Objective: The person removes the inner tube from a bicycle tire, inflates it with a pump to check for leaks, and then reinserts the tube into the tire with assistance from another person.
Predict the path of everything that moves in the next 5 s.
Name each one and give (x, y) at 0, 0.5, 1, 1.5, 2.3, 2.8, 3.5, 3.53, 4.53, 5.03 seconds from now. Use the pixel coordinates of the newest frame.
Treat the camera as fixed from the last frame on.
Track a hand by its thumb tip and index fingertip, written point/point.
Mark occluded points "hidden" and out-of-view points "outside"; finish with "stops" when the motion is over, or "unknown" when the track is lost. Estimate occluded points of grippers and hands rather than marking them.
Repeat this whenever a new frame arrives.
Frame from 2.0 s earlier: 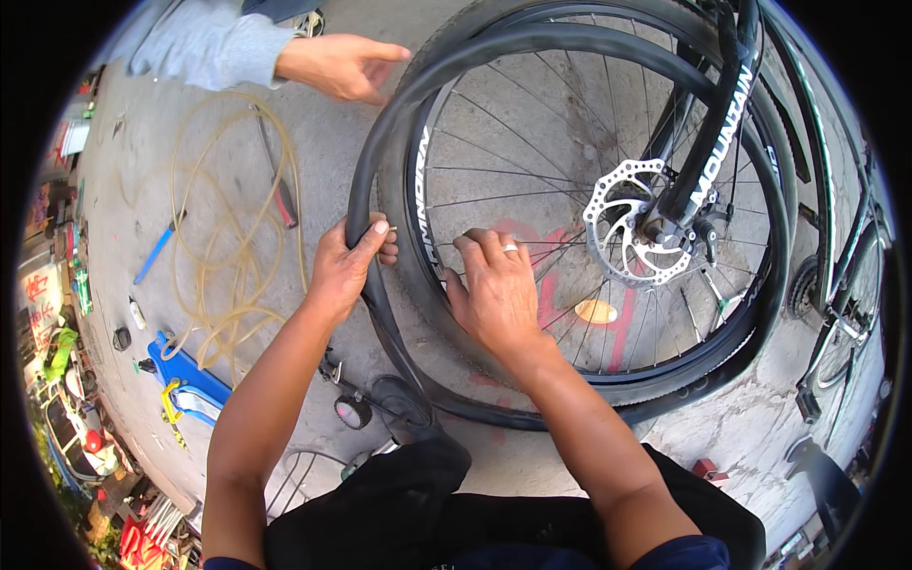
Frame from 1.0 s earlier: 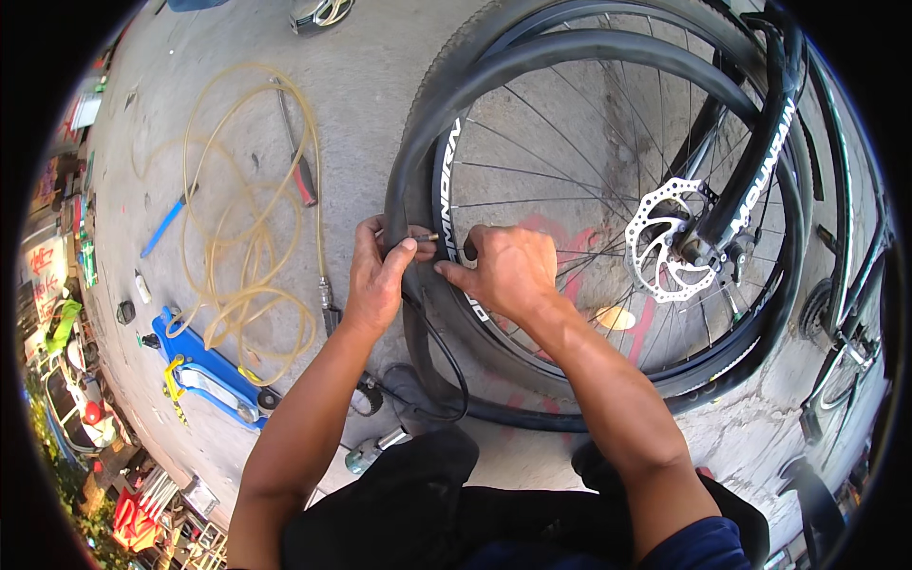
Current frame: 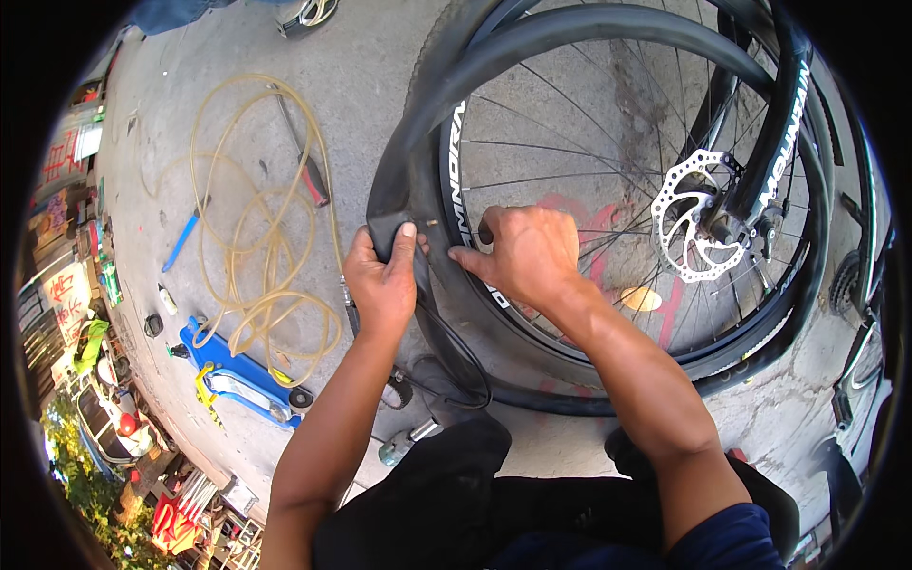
black rubber inner tube: (389, 192) (406, 186) (404, 178) (415, 186) (413, 174) (420, 154) (433, 85) (426, 82) (434, 53) (432, 66)
left hand: (407, 225)/(405, 228) (422, 222)/(414, 233) (418, 217)/(419, 229) (437, 226)/(430, 230) (428, 222)/(415, 229) (432, 191)/(406, 204) (431, 126)/(416, 143) (430, 128)/(416, 146) (425, 121)/(413, 135) (431, 115)/(407, 132)
right hand: (462, 257)/(498, 246) (460, 259)/(495, 247) (458, 261)/(493, 247) (463, 260)/(499, 248) (457, 262)/(490, 246) (462, 267)/(492, 248) outside/(494, 18) outside/(485, 17) outside/(497, 19) (461, 141)/(485, 111)

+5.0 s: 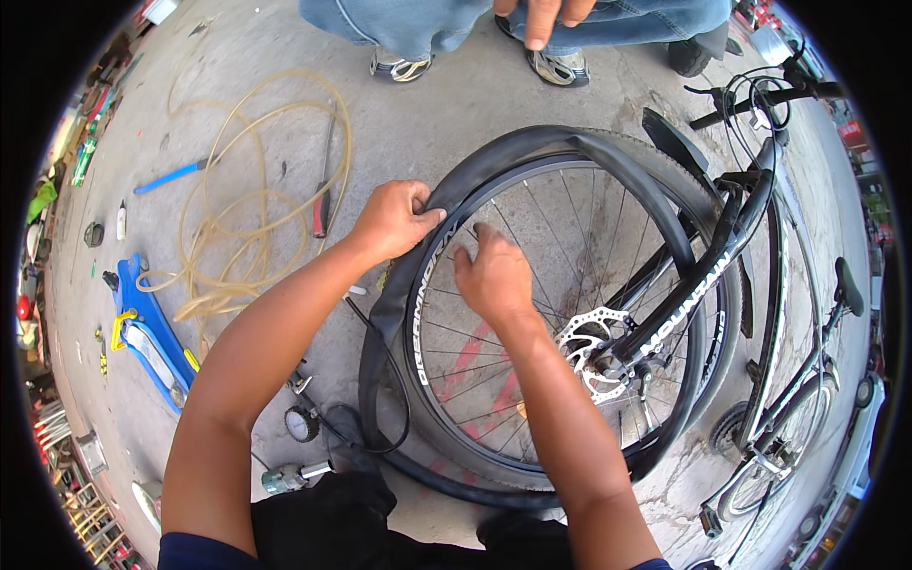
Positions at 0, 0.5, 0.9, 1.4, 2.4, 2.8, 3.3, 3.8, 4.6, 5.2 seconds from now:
black rubber inner tube: (463, 178) (471, 182) (472, 182) (473, 179) (472, 180) (466, 181) (460, 184) (436, 193) (452, 235) (446, 250)
left hand: (441, 215)/(418, 217) (452, 216)/(435, 217) (455, 215)/(448, 228) (457, 202)/(442, 219) (450, 213)/(439, 219) (446, 209)/(431, 219) (441, 209)/(437, 219) (419, 206)/(423, 217) (438, 252)/(422, 271) (440, 246)/(437, 261)
right hand: (454, 246)/(480, 230) (446, 263)/(476, 249) (447, 266)/(476, 250) (447, 270)/(475, 250) (448, 267)/(472, 252) (449, 268)/(473, 251) (449, 267)/(471, 250) (450, 269)/(470, 249) (454, 232)/(459, 252) (456, 262)/(459, 260)

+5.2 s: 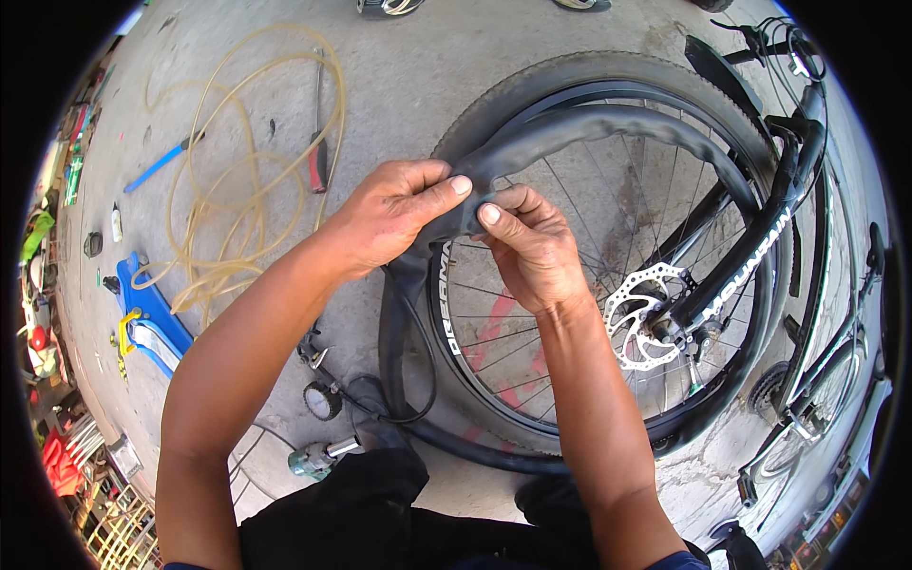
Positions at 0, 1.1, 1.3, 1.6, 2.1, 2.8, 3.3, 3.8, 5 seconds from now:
black rubber inner tube: (470, 192) (474, 199) (474, 196) (481, 172) (511, 129) (421, 221) (431, 200) (424, 208) (355, 197)
left hand: (463, 188)/(460, 206) (461, 200)/(454, 224) (458, 198)/(444, 224) (459, 200)/(448, 224) (456, 178)/(441, 184) (388, 255)/(378, 239) (435, 260)/(394, 247) (422, 245)/(403, 246) (356, 222)/(357, 228)
right hand: (485, 206)/(488, 204) (488, 206)/(498, 199) (493, 201)/(496, 192) (562, 135)/(533, 130) (618, 114)/(633, 68) (522, 238)/(519, 214) (431, 293)/(462, 280) (423, 284)/(459, 287) (430, 280)/(461, 278)

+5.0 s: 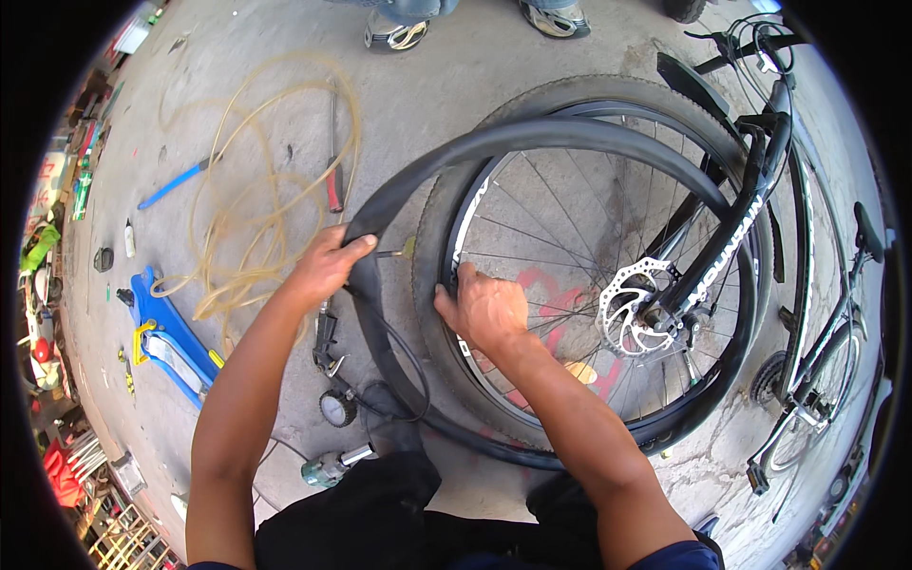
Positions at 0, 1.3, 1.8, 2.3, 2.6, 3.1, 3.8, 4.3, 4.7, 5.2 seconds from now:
black rubber inner tube: (373, 214) (576, 297) (610, 210) (588, 248) (591, 309) (591, 296) stops
knobby bicycle tire on front wheel: (445, 192) (445, 192) (445, 192) (445, 192) (445, 192) (460, 168) (466, 167) (467, 170) (463, 163) (462, 155)
left hand: (373, 237)/(373, 244) (435, 326)/(424, 326) unknown
right hand: (440, 291)/(469, 288) (625, 295)/(611, 264) (493, 356)/(488, 338) (546, 394)/(541, 378) (523, 400)/(526, 372) (471, 331)/(488, 312) (454, 310)/(481, 310) (458, 307)/(481, 311) (482, 265)/(476, 244) (463, 281)/(439, 241)

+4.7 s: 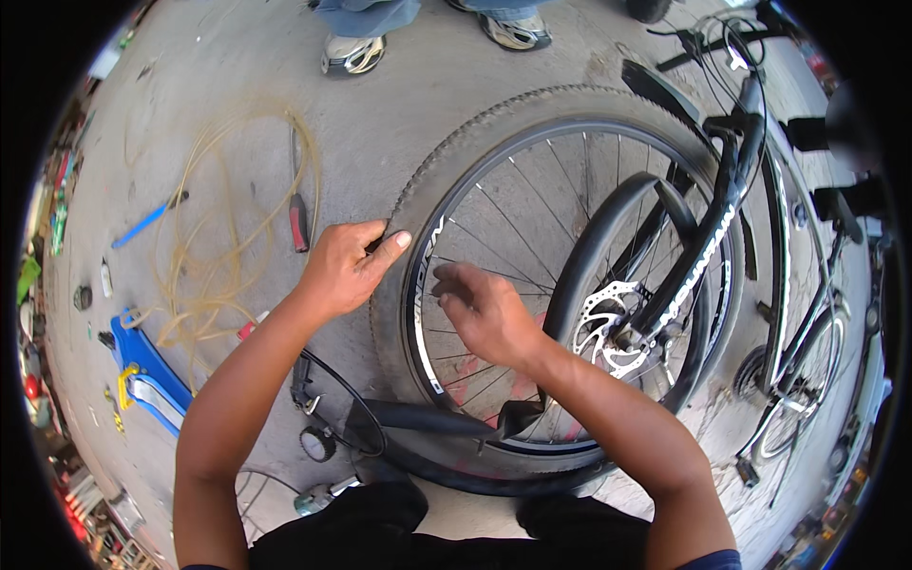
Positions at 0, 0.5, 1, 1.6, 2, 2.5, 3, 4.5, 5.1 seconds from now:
knobby bicycle tire on front wheel: (420, 197) (424, 191) (418, 188) (423, 200) (427, 201) (427, 214) (453, 234) (680, 297) (714, 351)
left hand: (407, 236)/(364, 256) (411, 243)/(385, 205) (404, 246)/(392, 204) (425, 249)/(433, 225) (436, 241)/(445, 223) (446, 252)/(450, 235) (448, 263)/(461, 261) (621, 464)/(669, 411) (642, 479)/(677, 372)
right hand: (445, 300)/(439, 278) (427, 319)/(400, 280) (481, 194)/(470, 176) (512, 192)/(490, 178) (486, 263)/(484, 212) (473, 234)/(487, 253) (525, 256)/(521, 253) (750, 386)/(703, 387) (838, 234)/(816, 197)

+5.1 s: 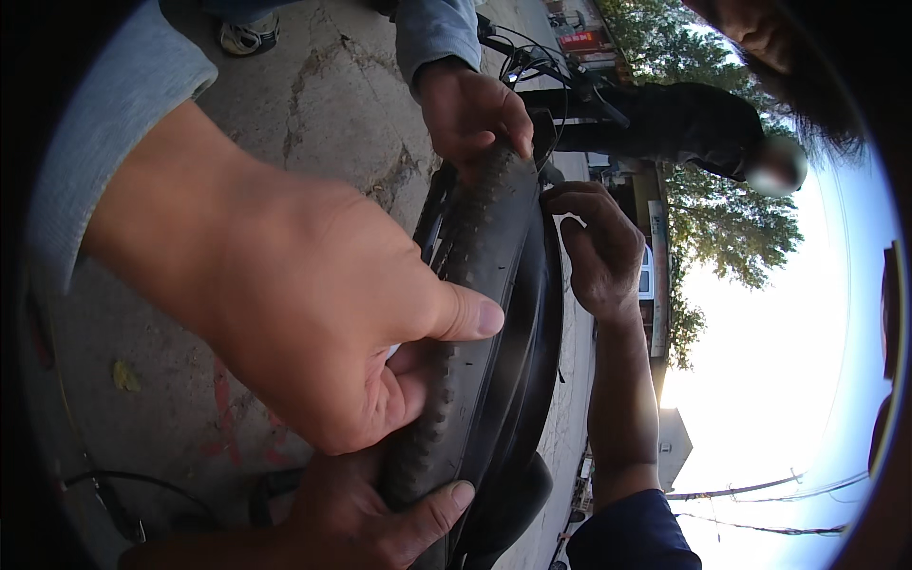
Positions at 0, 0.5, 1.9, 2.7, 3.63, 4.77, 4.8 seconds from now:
knobby bicycle tire on front wheel: (463, 356) (454, 351) (428, 365) (392, 370) (352, 367) (317, 380) (318, 388)
left hand: (468, 485)/(446, 398) (460, 495)/(432, 354) (449, 453)/(444, 445) (413, 429)/(413, 435) (372, 406)/(377, 398) (315, 402)/(325, 366) (313, 404)/(326, 361)
right hand: (571, 230)/(550, 205) (564, 227)/(541, 222) (489, 489)/(490, 489) (528, 312)/(502, 315) (449, 445)/(437, 441) (394, 450)/(374, 448) (401, 428)/(378, 424)

